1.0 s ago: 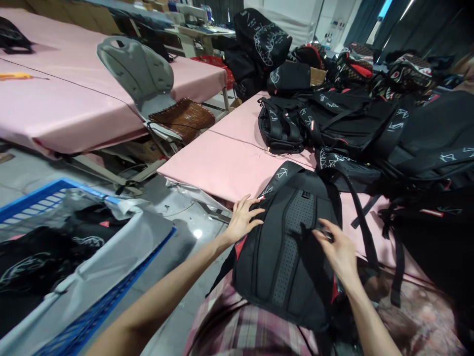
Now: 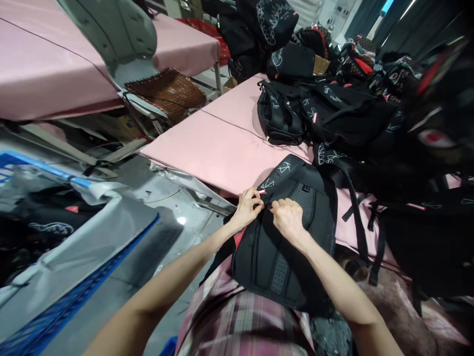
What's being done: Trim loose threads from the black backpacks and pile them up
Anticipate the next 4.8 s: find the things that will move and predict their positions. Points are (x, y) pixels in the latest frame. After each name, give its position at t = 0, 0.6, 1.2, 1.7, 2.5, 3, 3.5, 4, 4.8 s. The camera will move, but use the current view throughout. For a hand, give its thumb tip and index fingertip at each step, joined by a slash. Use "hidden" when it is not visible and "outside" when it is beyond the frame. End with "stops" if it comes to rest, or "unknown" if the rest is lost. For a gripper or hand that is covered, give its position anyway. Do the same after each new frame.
black backpack with white-printed straps: (286, 237) (288, 236) (288, 235) (290, 236) (288, 235) (288, 236) (291, 235) (294, 236) (298, 239)
small thread snips: (271, 207) (267, 231) (266, 233) (269, 233) (267, 233) (267, 235) (264, 246) (292, 239) (311, 248)
left hand: (264, 204)/(265, 207) (257, 237)/(259, 232) (256, 233)/(257, 234) (255, 234)/(255, 237) (257, 232)/(257, 234) (254, 233)/(254, 237) (253, 244)/(252, 247) unknown
right hand: (273, 208)/(275, 211) (274, 234)/(274, 233) (270, 234)/(271, 236) (274, 235)/(275, 238) (271, 236)/(274, 237) (272, 238)/(274, 241) (268, 249)/(271, 251) (291, 244)/(290, 240) (319, 249)/(316, 247)

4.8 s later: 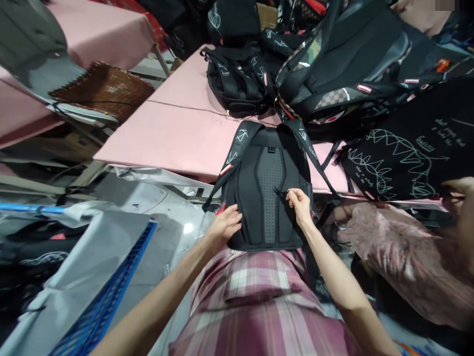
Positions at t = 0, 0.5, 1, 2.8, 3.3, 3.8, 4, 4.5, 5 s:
black backpack with white-printed straps: (267, 188) (270, 195) (270, 195) (281, 188) (288, 186) (271, 195) (270, 190) (269, 190) (270, 194)
small thread snips: (284, 194) (308, 203) (251, 245) (350, 230) (267, 250) (322, 227) (320, 222) (318, 220) (322, 186)
left hand: (246, 217)/(247, 210) (252, 214)/(253, 228) (252, 216)/(245, 231) unknown
right hand: (290, 192)/(288, 192) (304, 207)/(303, 199) (258, 243)/(254, 246) (351, 227)/(342, 225) (268, 254)/(258, 249) (317, 225)/(322, 217) (313, 221)/(317, 216) (310, 218)/(313, 218) (315, 184)/(319, 179)

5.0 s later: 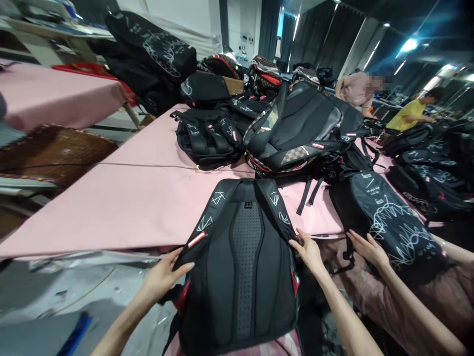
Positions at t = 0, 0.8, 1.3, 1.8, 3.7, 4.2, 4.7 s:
black backpack with white-printed straps: (243, 265) (246, 252) (252, 219) (251, 221) (249, 221) (236, 283) (235, 272)
small thread snips: (299, 239) (288, 228) (260, 202) (251, 232) (256, 243) (254, 265) (257, 246)
left hand: (192, 260)/(186, 250) (219, 228)/(227, 218) (250, 195)/(241, 204) (244, 205)/(238, 210) unknown
right hand: (292, 239)/(295, 230) (287, 228)/(284, 218) (261, 203)/(260, 204) (256, 230)/(256, 229) (257, 240)/(252, 236) (259, 250)/(249, 247) (263, 235)/(248, 234)

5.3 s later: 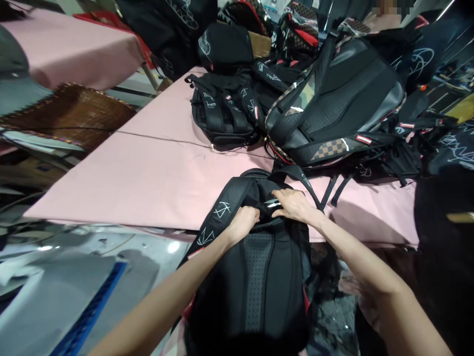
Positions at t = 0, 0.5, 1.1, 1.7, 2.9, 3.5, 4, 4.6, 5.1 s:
black backpack with white-printed straps: (253, 267) (252, 268) (251, 273) (246, 313) (243, 314) (237, 320) (232, 309) (247, 299) (250, 298)
left hand: (257, 218)/(256, 224) (256, 216)/(256, 224) (244, 227)/(246, 228) outside/(245, 315) (229, 321)/(248, 309) (230, 317)/(247, 314) (252, 266)/(256, 253) (271, 260)/(276, 258) (250, 252)/(255, 254)
right hand: (276, 208)/(275, 197) (266, 212)/(267, 209) (273, 215)/(274, 211) (287, 285)/(284, 280) (284, 284)/(282, 278) (296, 265)/(292, 258) (287, 254)/(284, 249) (297, 250)/(293, 249) (285, 248)/(283, 247)

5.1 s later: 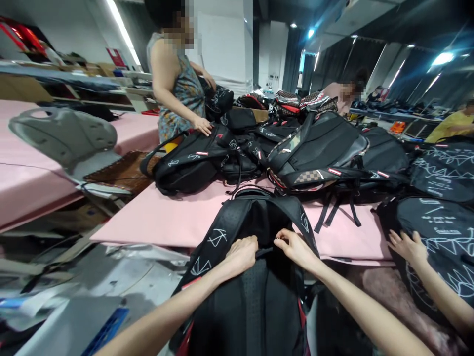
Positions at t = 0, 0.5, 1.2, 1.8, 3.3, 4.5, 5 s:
black backpack with white-printed straps: (252, 282) (242, 289) (240, 293) (249, 266) (247, 281) (235, 299) (237, 292)
left hand: (252, 248)/(256, 251) (249, 252)/(252, 260) (243, 243)/(249, 246) (251, 253)/(255, 258) (245, 241)/(244, 248) (237, 292)/(246, 286) (237, 287)/(246, 281)
right hand: (277, 239)/(276, 241) (270, 251)/(272, 254) (268, 256)/(270, 259) (271, 251)/(270, 251) (263, 252)/(263, 253) (259, 257)/(260, 258) (254, 260)/(254, 261)

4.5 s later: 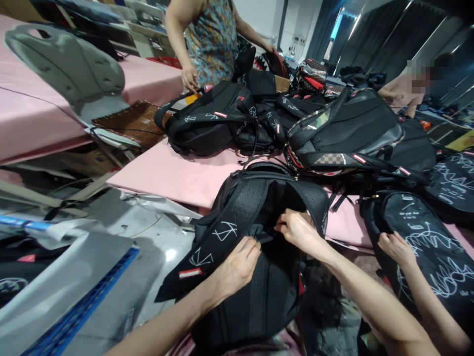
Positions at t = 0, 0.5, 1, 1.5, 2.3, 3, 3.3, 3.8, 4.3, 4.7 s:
black backpack with white-printed straps: (253, 259) (254, 254) (260, 233) (264, 236) (259, 248) (257, 250) (256, 250) (257, 248) (257, 247) (262, 237)
left hand: (256, 254)/(264, 250) (255, 249)/(264, 246) (256, 244)/(266, 243) (257, 237)/(264, 240) (265, 219)/(265, 223) (258, 214)/(256, 220) (259, 214)/(257, 220) (260, 212)/(258, 220) (259, 210)/(257, 217) (264, 201)/(263, 205)
right hand: (278, 227)/(277, 228) (271, 229)/(270, 230) (273, 227)/(270, 229) (279, 225)/(276, 226) (284, 223)/(283, 222) (267, 220)/(269, 221) (268, 218)/(270, 221) (267, 216)/(269, 220) (272, 213)/(272, 214) (284, 212)/(283, 207)

